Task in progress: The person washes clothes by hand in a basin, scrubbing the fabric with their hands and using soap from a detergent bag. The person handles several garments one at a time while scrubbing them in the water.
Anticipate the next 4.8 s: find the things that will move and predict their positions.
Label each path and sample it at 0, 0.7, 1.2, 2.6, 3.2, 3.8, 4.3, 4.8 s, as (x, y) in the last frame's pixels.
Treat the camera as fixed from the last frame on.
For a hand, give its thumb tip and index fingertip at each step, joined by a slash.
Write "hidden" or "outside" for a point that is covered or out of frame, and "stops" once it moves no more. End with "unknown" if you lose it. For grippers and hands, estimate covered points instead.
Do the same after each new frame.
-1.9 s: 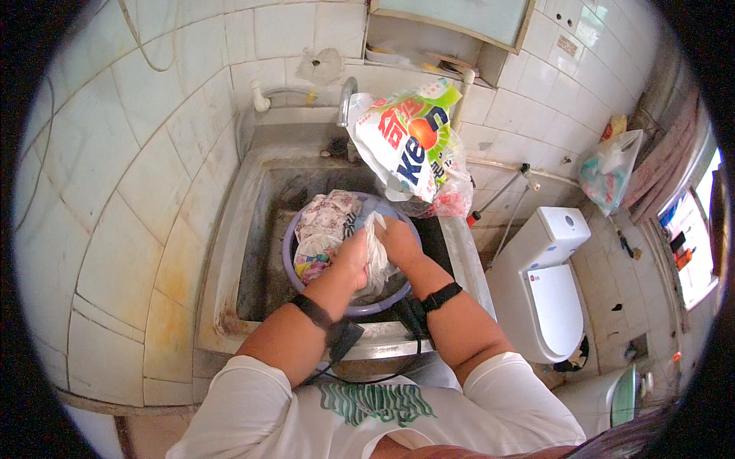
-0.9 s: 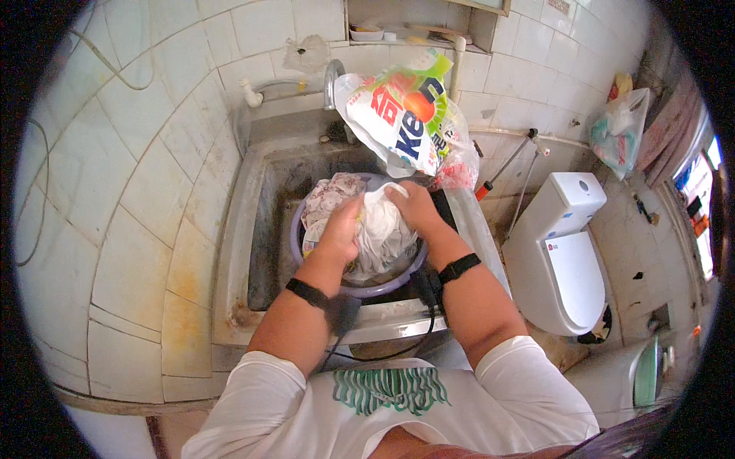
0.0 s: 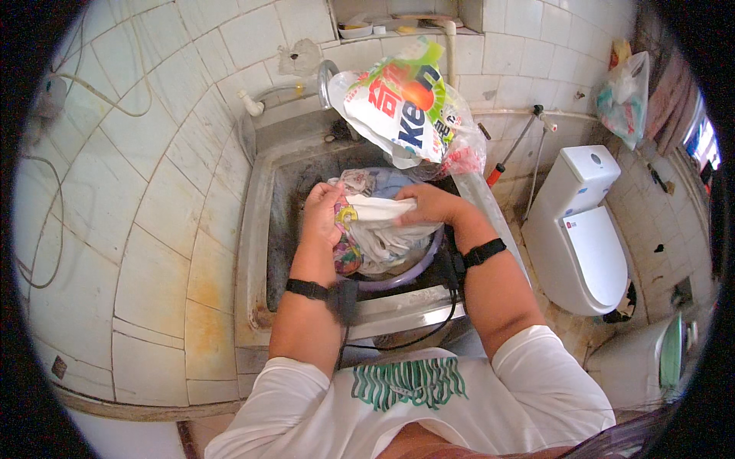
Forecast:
left hand: (340, 183)/(337, 191) (318, 163)/(315, 165) (280, 146)/(284, 153) (370, 261)/(376, 257) (381, 245)/(388, 233) (368, 200)/(375, 202) (359, 194)/(371, 196) (365, 205)/(384, 204)
right hand: (400, 210)/(405, 202) (411, 166)/(417, 156) (409, 152)/(411, 138) (403, 247)/(403, 248) (413, 243)/(403, 234) (388, 198)/(387, 196) (374, 217)/(375, 202) (367, 220)/(372, 211)

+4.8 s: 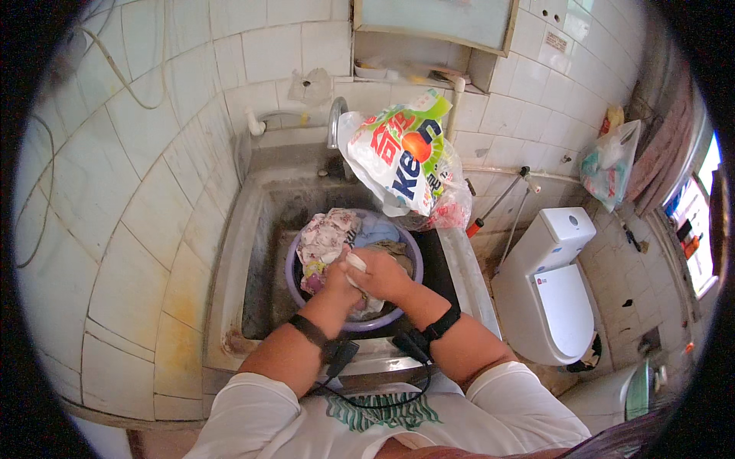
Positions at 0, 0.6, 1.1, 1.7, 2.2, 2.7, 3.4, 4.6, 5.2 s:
left hand: (346, 246)/(364, 247) (362, 247)/(378, 248) (365, 244)/(380, 247) (354, 247)/(371, 250) (360, 248)/(374, 251) (365, 245)/(379, 250) (362, 245)/(376, 248) (337, 235)/(341, 226) (361, 244)/(376, 247)
right hand: (347, 263)/(352, 254) (362, 246)/(369, 250) (364, 243)/(369, 247) (351, 257)/(357, 255) (352, 259)/(357, 258) (358, 251)/(362, 251) (361, 246)/(367, 247) (362, 256)/(359, 246) (364, 238)/(370, 240)

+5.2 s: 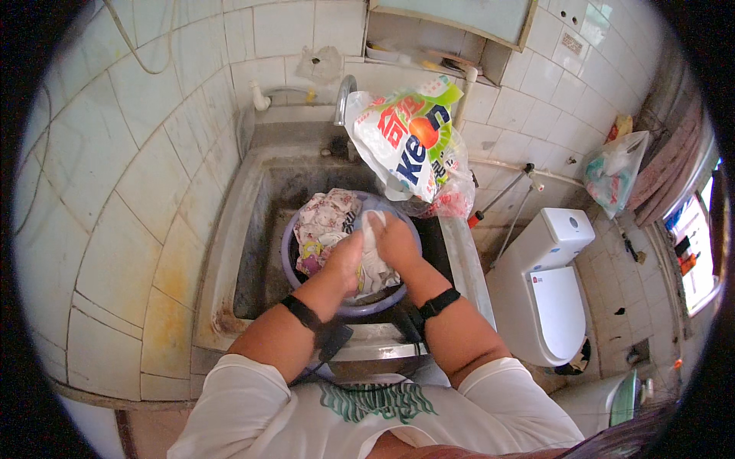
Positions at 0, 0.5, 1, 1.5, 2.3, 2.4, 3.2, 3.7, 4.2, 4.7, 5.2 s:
left hand: (364, 227)/(379, 232) (371, 220)/(385, 228) (344, 217)/(342, 202) (353, 267)/(363, 258) (348, 298)/(350, 283) (352, 282)/(349, 270) (370, 258)/(369, 249) (349, 219)/(361, 219) (360, 225)/(377, 228) (364, 222)/(379, 231) (366, 220)/(370, 218)
right hand: (368, 221)/(373, 224) (374, 223)/(376, 222) (394, 234)/(393, 220) (382, 261)/(376, 240) (377, 287)/(376, 280) (373, 274)/(375, 268) (379, 228)/(381, 215) (351, 235)/(358, 224) (362, 226)/(372, 229) (370, 223)/(376, 226) (376, 221)/(378, 222)

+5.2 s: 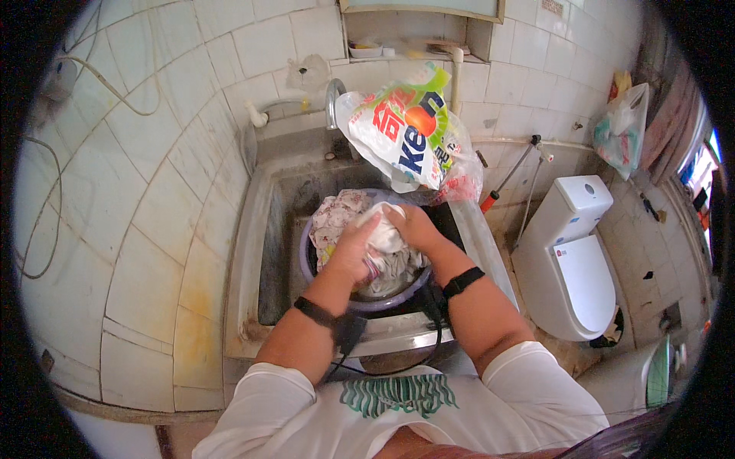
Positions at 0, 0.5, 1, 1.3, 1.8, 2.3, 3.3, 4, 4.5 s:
left hand: (372, 216)/(377, 213) (348, 210)/(347, 198) (367, 282)/(380, 282) (363, 278)/(378, 277) (368, 238)/(374, 224) (369, 245)/(365, 241) (357, 224)/(376, 224) (373, 215)/(377, 217) (329, 207)/(316, 197)
right hand: (383, 215)/(387, 216) (411, 205)/(409, 194) (400, 250)/(392, 233) (396, 244)/(391, 234) (372, 227)/(373, 235) (385, 205)/(381, 202) (358, 239)/(365, 235) (382, 216)/(384, 222) (411, 208)/(408, 192)

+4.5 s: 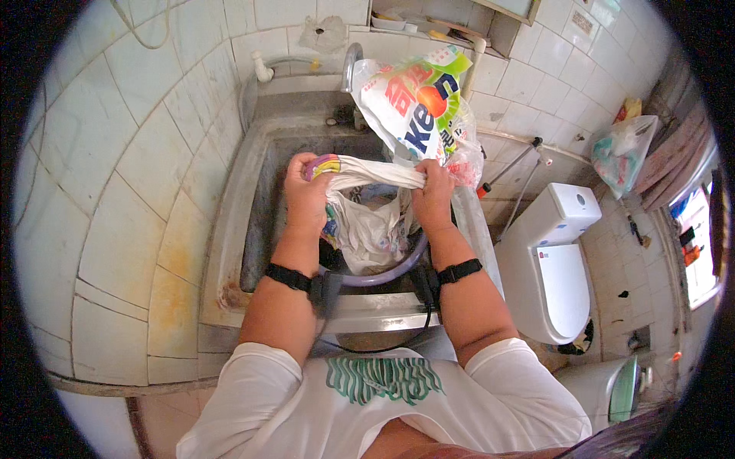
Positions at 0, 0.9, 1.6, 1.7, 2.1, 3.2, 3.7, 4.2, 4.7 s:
left hand: (334, 173)/(321, 160) (365, 231)/(366, 231) (358, 184)/(367, 186) (349, 184)/(355, 186) (376, 192)/(390, 192) (367, 198)/(384, 199) (371, 193)/(389, 197) (343, 170)/(353, 173) (382, 217)/(380, 218)
right hand: (414, 186)/(415, 170) (389, 243)/(389, 236) (372, 199)/(382, 186) (367, 205)/(375, 190) (377, 192)/(384, 192) (360, 206)/(369, 206) (366, 200)/(375, 201) (367, 215)/(369, 203) (401, 182)/(399, 172)

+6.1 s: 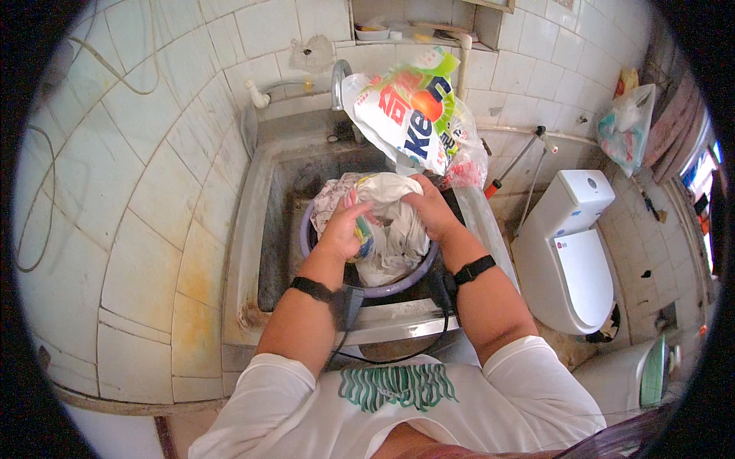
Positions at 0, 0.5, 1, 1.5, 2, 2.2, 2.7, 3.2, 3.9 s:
left hand: (366, 198)/(369, 191) (376, 193)/(392, 196) (376, 196)/(389, 202) (342, 176)/(340, 170) (371, 234)/(384, 234) (374, 270)/(385, 270) (382, 254)/(385, 254) (335, 178)/(352, 175) (382, 207)/(397, 206)
right hand: (405, 194)/(401, 181) (376, 205)/(386, 195) (390, 194)/(398, 196) (409, 233)/(408, 215) (409, 224)/(406, 211) (409, 219)/(407, 211) (400, 209)/(398, 207) (381, 208)/(376, 211) (384, 206)/(390, 211)

